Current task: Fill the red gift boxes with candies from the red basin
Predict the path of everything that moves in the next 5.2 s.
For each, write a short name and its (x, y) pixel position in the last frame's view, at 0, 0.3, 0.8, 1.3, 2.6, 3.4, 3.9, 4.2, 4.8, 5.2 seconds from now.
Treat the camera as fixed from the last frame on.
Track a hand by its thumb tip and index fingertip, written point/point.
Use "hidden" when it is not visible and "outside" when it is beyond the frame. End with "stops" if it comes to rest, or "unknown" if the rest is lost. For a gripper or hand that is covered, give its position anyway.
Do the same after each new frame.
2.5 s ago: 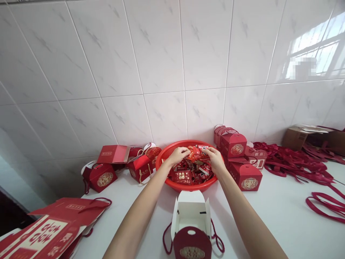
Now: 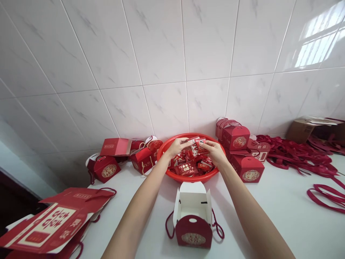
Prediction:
red gift box with dark red cord handles: (193, 219) (193, 219) (193, 219) (193, 219) (193, 219) (193, 219) (192, 222) (192, 222) (191, 227) (192, 226)
handful of red and white candy packets: (197, 145) (201, 145) (201, 145) (203, 145) (205, 144) (201, 141) (191, 192) (190, 189) (189, 223) (189, 223)
left hand: (195, 142)/(195, 144) (186, 147)/(188, 147) (190, 161)/(194, 151) (191, 150)/(194, 143) (190, 138)/(189, 136) (181, 187)/(184, 184) (174, 196)/(177, 198) (184, 214)/(180, 203) (178, 237)/(183, 199) (183, 228)/(184, 196)
right hand: (199, 143)/(198, 143) (202, 139)/(204, 143) (202, 140)/(204, 142) (203, 139)/(206, 141) (206, 137)/(207, 140) (201, 137)/(202, 138) (187, 191)/(198, 189) (186, 187)/(201, 188) (189, 189)/(191, 189) (205, 202)/(206, 193)

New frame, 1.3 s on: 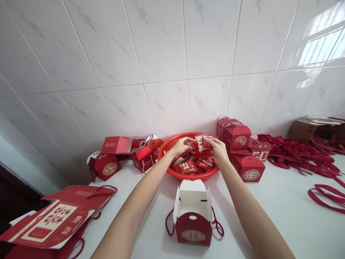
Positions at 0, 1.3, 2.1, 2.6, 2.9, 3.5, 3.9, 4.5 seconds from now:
red gift box with dark red cord handles: (193, 217) (193, 217) (193, 217) (192, 220) (192, 220) (190, 224) (192, 223) (193, 222)
handful of red and white candy packets: (204, 143) (206, 142) (201, 139) (191, 190) (190, 187) (189, 221) (189, 221) hidden
left hand: (191, 149)/(194, 142) (190, 137)/(189, 134) (181, 185)/(184, 182) (174, 193)/(177, 196) (184, 211)/(180, 201) (178, 234)/(183, 197) (182, 225)/(184, 194) (188, 212)/(183, 197)
right hand: (204, 138)/(207, 140) (207, 136)/(208, 139) (202, 135)/(203, 136) (187, 189)/(198, 187) (186, 185)/(201, 186) (189, 187)/(191, 187) (205, 200)/(206, 191) (198, 240)/(200, 212)

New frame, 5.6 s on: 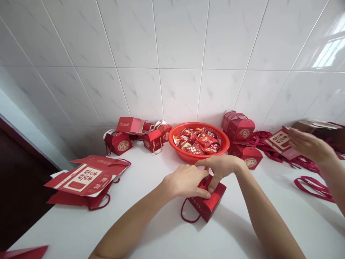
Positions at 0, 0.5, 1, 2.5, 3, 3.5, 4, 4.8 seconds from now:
red gift box with dark red cord handles: (206, 199) (203, 192) (213, 197) (271, 144) (283, 152) (256, 144) (262, 144) (262, 144)
left hand: (211, 197)/(205, 185) (202, 194)/(200, 179) (208, 193)/(210, 169) (215, 176)/(217, 175) (216, 187)/(219, 187) (215, 185)/(218, 185) (217, 188)/(219, 187) (154, 140)/(156, 132)
right hand: (200, 179)/(196, 170) (214, 182)/(203, 167) (229, 182)/(217, 170) (312, 105)/(307, 114) (282, 126)/(282, 132) (258, 129)/(256, 130) (221, 180)/(219, 182) (221, 217)/(221, 233)

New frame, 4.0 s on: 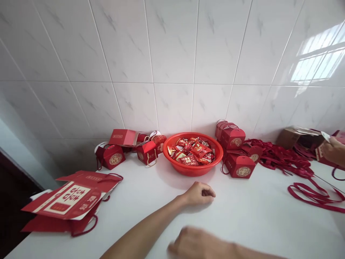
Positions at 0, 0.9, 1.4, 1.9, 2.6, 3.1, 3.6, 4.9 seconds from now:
red gift box with gold cord handles: (147, 153) (150, 153) (186, 177) (206, 195) (207, 200) (203, 201) (203, 202) (196, 196)
left hand: (213, 202)/(216, 200) (149, 152)/(150, 144) (165, 166)/(163, 170) (193, 189)/(200, 195) (195, 198)/(200, 205) unknown
right hand: (216, 193)/(215, 195) (218, 235)/(218, 254) (191, 195)/(184, 193) (221, 167)/(215, 174) (216, 175)/(212, 167) (209, 184)/(206, 177) (208, 184)/(205, 177) (212, 183)/(210, 170)

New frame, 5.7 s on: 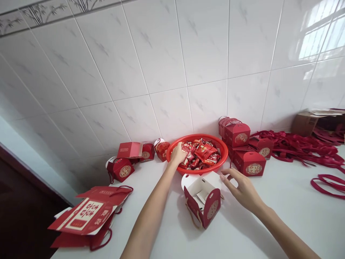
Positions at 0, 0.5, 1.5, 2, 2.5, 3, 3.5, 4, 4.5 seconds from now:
left hand: (185, 152)/(182, 143) (196, 171)/(196, 164) (200, 171)/(204, 164) (201, 171)/(198, 167) (202, 171)/(197, 166) (199, 158)/(196, 154) (196, 151)/(196, 143) (195, 155)/(197, 144) (194, 150)/(192, 141)
right hand: (221, 175)/(219, 175) (220, 175)/(218, 177) (220, 176)/(217, 179) (220, 177)/(217, 179) (220, 177)/(217, 181) (220, 177)/(218, 181) (219, 162)/(217, 161) (195, 145)/(195, 145) (198, 145)/(201, 144)

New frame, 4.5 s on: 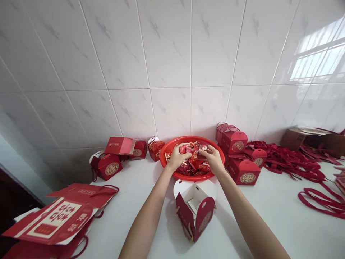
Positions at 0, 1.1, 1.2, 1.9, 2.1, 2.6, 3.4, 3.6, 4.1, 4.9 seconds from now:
handful of red wrapped candies: (193, 150) (195, 151) (195, 152) (197, 151) (198, 153) (209, 151) (208, 150) (208, 149) (209, 149) (203, 149)
left hand: (192, 154)/(191, 145) (192, 149)/(190, 149) (190, 150)/(190, 149) (192, 151)/(193, 149) (194, 154)/(194, 153) (200, 173)/(201, 169) (198, 178)/(207, 174) (201, 177)/(208, 176) (196, 157)/(195, 155) (197, 152)/(194, 145)
right hand: (198, 150)/(200, 149) (196, 155)/(198, 150) (196, 155)/(198, 150) (196, 155)/(199, 150) (196, 157)/(198, 152) (205, 147)/(209, 146) (205, 147)/(208, 146) (206, 146)/(209, 146) (208, 146)/(210, 145) (202, 149)/(205, 148)

